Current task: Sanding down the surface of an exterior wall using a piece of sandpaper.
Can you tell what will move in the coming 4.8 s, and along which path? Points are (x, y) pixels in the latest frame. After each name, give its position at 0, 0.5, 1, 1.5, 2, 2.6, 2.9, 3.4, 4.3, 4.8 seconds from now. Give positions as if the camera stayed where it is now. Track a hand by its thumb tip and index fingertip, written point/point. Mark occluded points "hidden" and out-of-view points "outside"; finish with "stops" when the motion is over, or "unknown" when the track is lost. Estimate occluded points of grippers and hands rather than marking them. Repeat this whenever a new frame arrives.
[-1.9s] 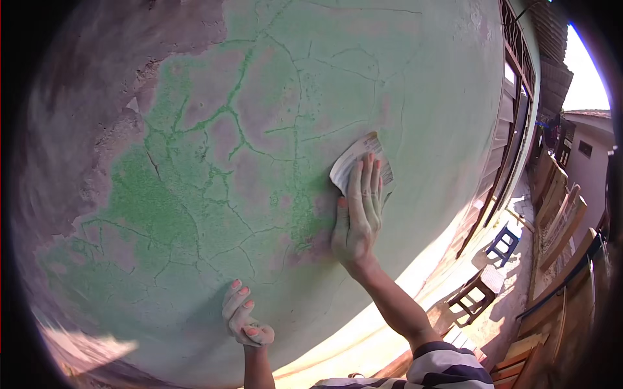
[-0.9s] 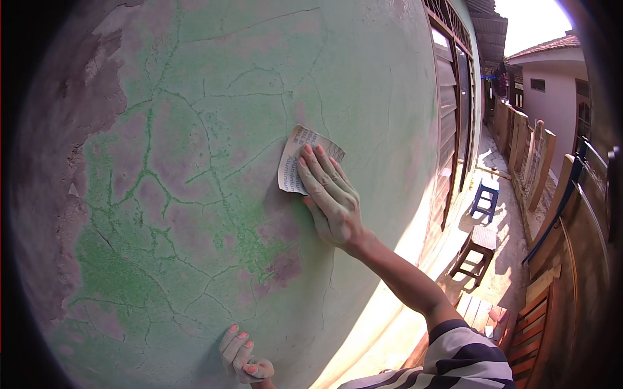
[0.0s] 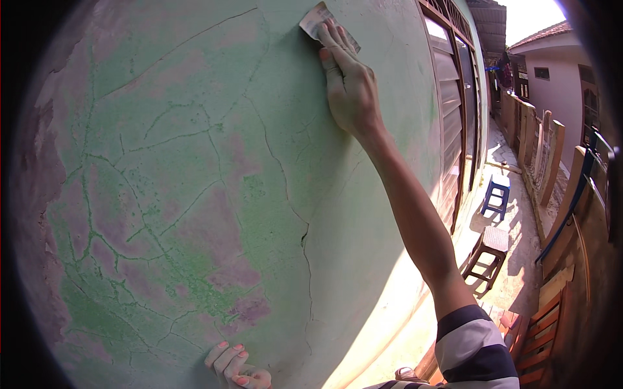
sandpaper sheet with printed backing: (329, 29) (368, 21) (319, 48) (301, 69) (327, 57) (329, 67) (342, 38) (361, 23) (350, 34) (271, 74)
left hand: (236, 379)/(238, 355) (308, 290)/(296, 272) (304, 274)/(284, 255) (257, 288)/(215, 264) (272, 290)/(243, 268) (182, 83)/(174, 45) unknown
right hand: (321, 54)/(317, 28) (354, 35)/(352, 13) (325, 62)/(324, 34) (314, 84)/(303, 54) (318, 86)/(317, 54) (324, 84)/(327, 54) (340, 62)/(341, 35) (338, 48)/(341, 24) (336, 61)/(336, 35) (288, 87)/(281, 55)

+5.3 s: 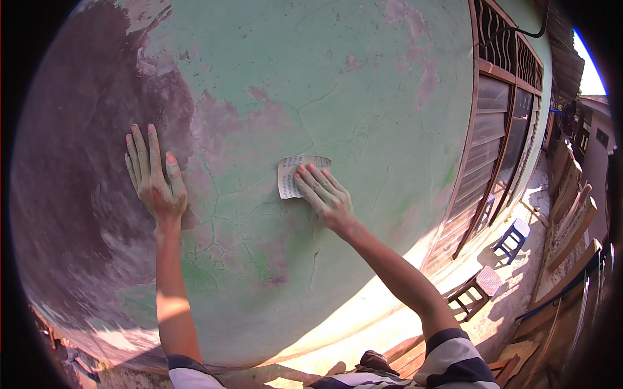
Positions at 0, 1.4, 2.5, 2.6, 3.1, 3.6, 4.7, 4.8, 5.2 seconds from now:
sandpaper sheet with printed backing: (304, 176) (346, 132) (299, 28) (243, 93) (291, 48) (301, 56) (383, 97) (332, 155) (360, 145)
right hand: (320, 182)/(309, 162) (337, 164)/(337, 138) (291, 65)/(284, 37) (269, 92)/(252, 66) (301, 76)/(290, 49) (304, 89)/(293, 59) (360, 129)/(358, 104) (343, 175)/(331, 154) (360, 170)/(358, 146)

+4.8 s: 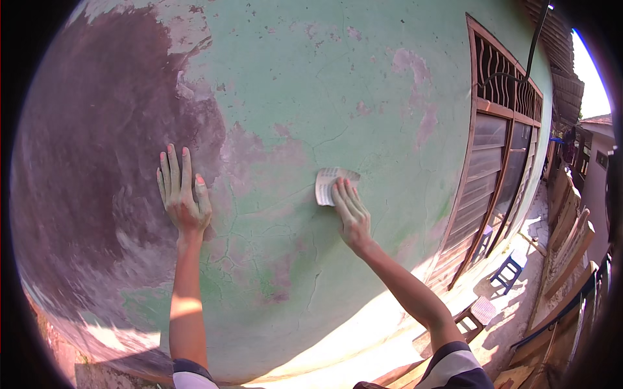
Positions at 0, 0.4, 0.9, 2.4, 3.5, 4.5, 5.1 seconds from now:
sandpaper sheet with printed backing: (337, 187) (362, 180) (343, 196) (350, 168) (379, 188) (351, 164) (372, 121)
right hand: (346, 206)/(336, 186) (362, 202)/(360, 180) (355, 212)/(347, 192) (431, 131)/(427, 118) (443, 129)/(441, 118) (450, 131)/(448, 117) unknown

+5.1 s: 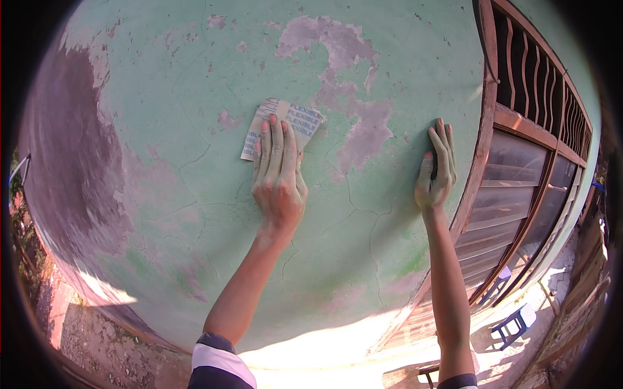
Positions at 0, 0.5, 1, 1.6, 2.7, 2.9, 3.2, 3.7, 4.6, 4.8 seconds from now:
sandpaper sheet with printed backing: (280, 130) (315, 121) (334, 161) (356, 156) (363, 89) (387, 166) (375, 104) (387, 161) (391, 180) (361, 93)
left hand: (300, 166)/(293, 137) (320, 151)/(325, 120) (333, 173)/(339, 144) (356, 172)/(364, 145) (375, 130)/(381, 97) (381, 180)/(395, 155) (381, 139)/(387, 109) (380, 172)/(388, 146) (386, 193)/(397, 171) (369, 130)/(373, 100)

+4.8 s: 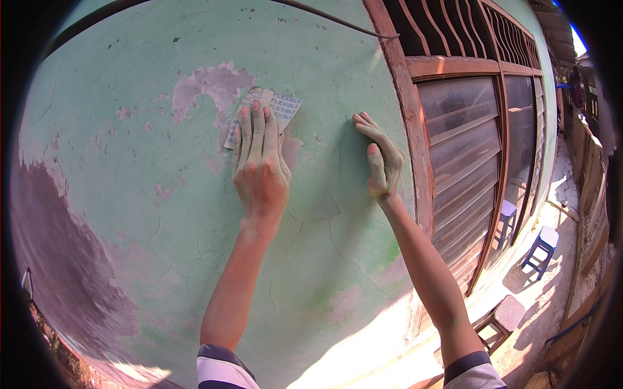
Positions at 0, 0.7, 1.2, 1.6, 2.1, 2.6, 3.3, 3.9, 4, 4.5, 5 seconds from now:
sandpaper sheet with printed backing: (262, 117) (317, 165) (323, 172) (321, 177) (341, 106) (313, 140) (332, 127) (288, 157) (340, 115) (344, 144) (315, 184)
left hand: (284, 145)/(276, 117) (310, 182)/(318, 153) (312, 194)/(329, 171) (288, 199)/(304, 176) (169, 121)/(159, 90) (169, 123)/(161, 90) (167, 125)/(160, 95) (164, 124)/(159, 94) unknown
right hand: (369, 145)/(359, 125) (363, 147)/(354, 128) (354, 153)/(353, 123) (297, 214)/(314, 167) (319, 126)/(334, 99) (304, 166)/(308, 139) (304, 155)/(306, 128) (293, 173)/(285, 147) (313, 146)/(314, 119) (332, 168)/(336, 143) (319, 192)/(315, 168)

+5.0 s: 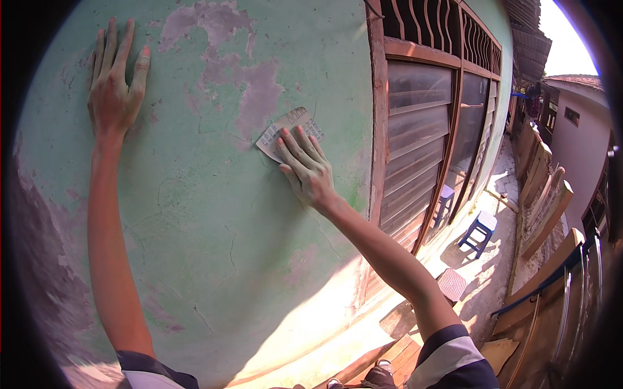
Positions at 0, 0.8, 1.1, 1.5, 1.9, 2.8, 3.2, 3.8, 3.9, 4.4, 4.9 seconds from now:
sandpaper sheet with printed backing: (289, 137) (354, 72) (354, 38) (351, 33) (349, 28) outside outside outside outside (272, 68) (271, 118)
left hand: (143, 50)/(136, 17) (235, 36)/(222, 3) (226, 50)/(205, 19) (226, 59)/(205, 27) (222, 60)/(204, 27) (221, 63)/(208, 28) (221, 64)/(206, 29) (217, 66)/(202, 31) (222, 64)/(207, 30) (215, 64)/(202, 31) (197, 102)/(191, 62)
right hand: (292, 145)/(291, 122) (343, 91)/(349, 70) (342, 60)/(344, 39) (340, 46)/(342, 25) (341, 38)/(341, 18) outside outside outside outside (268, 79)/(263, 53) (271, 137)/(263, 113)

